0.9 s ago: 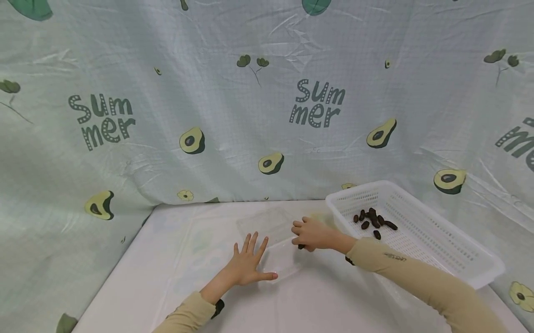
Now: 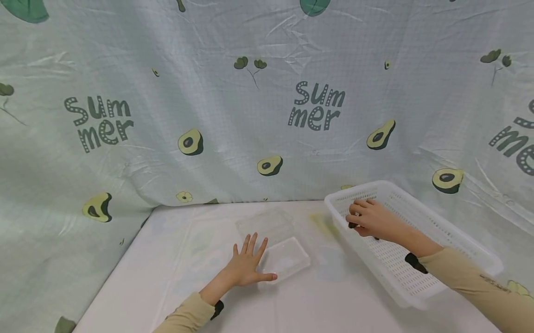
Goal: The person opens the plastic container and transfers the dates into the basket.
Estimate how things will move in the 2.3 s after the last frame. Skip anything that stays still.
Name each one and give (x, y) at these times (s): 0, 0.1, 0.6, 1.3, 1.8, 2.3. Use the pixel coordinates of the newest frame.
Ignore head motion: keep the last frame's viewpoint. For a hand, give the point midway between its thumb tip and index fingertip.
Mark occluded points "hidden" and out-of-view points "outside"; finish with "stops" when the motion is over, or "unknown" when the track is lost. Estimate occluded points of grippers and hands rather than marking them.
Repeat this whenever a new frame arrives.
dark brown date: (353, 225) (360, 222) (384, 208) (387, 206) (383, 216) (383, 216)
right hand: (346, 222) (355, 220) (379, 206) (384, 205) (387, 203) (379, 201)

